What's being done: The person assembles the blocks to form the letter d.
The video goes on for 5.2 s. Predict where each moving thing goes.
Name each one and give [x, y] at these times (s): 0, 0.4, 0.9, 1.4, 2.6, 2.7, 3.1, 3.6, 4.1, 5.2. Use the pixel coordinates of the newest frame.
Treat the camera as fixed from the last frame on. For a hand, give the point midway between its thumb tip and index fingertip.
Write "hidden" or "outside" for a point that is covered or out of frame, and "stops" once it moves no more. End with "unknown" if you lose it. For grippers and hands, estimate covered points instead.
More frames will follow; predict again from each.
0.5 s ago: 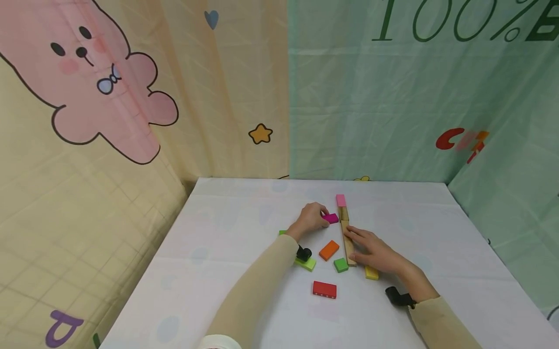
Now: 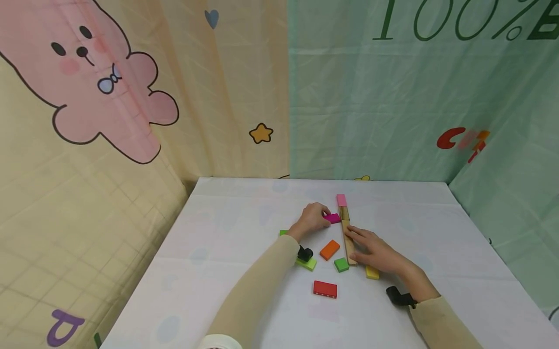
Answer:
left hand: [330, 221] [329, 220] [325, 215] [321, 214] [294, 226] [291, 229] [288, 235] [287, 240] [286, 239] [278, 233]

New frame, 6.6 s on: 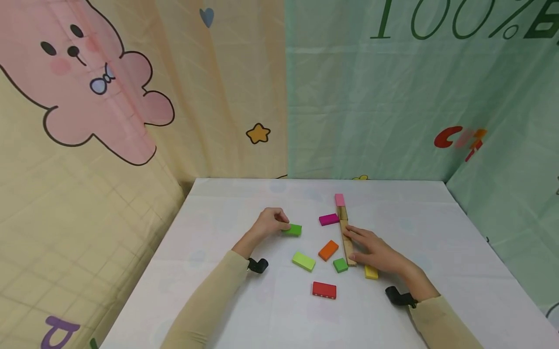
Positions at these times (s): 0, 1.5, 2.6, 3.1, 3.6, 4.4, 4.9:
green rectangular block: [293, 230] [308, 226] stops
left hand: [287, 226] [306, 226] [311, 227] [311, 226] [311, 227] [307, 223] [303, 231]

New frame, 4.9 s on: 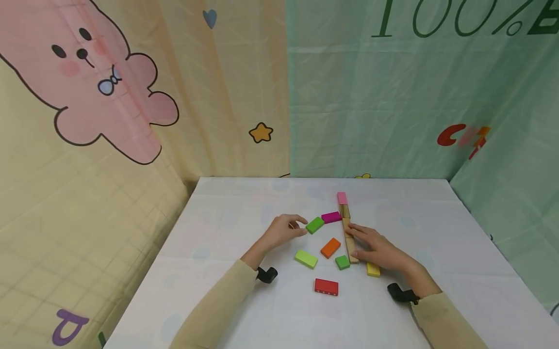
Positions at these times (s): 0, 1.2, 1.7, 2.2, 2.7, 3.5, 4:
left hand: [305, 229] [307, 256] [308, 258] [307, 260] [303, 258] [302, 255] [301, 248]

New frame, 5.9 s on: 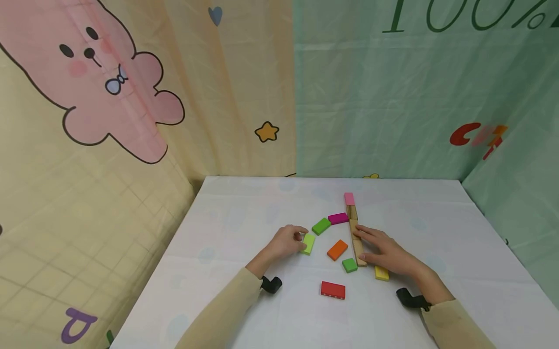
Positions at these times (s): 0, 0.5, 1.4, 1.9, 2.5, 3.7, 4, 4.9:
left hand: [306, 241] [308, 241] [309, 240] [308, 238] [311, 230] [337, 243] [340, 248] [341, 253]

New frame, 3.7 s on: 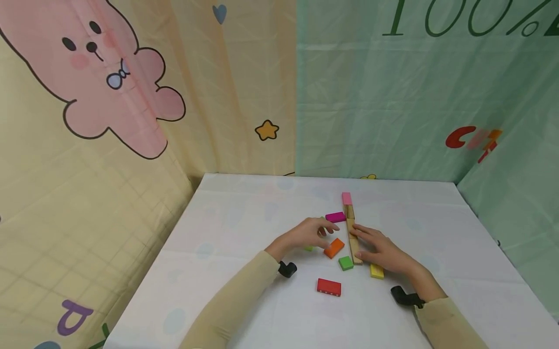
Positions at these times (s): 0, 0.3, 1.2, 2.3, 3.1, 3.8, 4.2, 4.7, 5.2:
orange block: [334, 248] [334, 248] [336, 249] [325, 243] [311, 250] [305, 260] [306, 264] [310, 267] [314, 262]
left hand: [334, 241] [337, 246] [338, 251] [328, 246] [313, 253] [307, 263] [305, 267] [308, 267] [313, 263]

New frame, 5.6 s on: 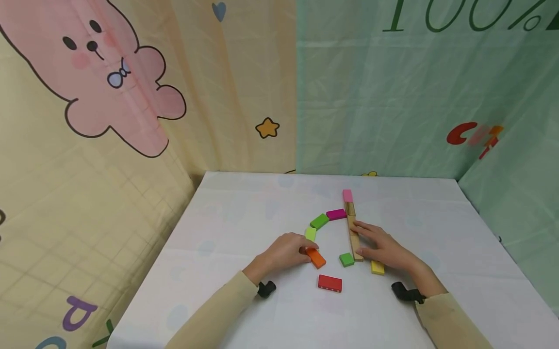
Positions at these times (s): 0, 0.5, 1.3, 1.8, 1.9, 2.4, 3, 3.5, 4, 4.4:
left hand: [313, 257] [311, 256] [310, 240] [316, 238] [317, 239] [318, 240] [320, 243] [320, 247] [320, 246] [317, 241]

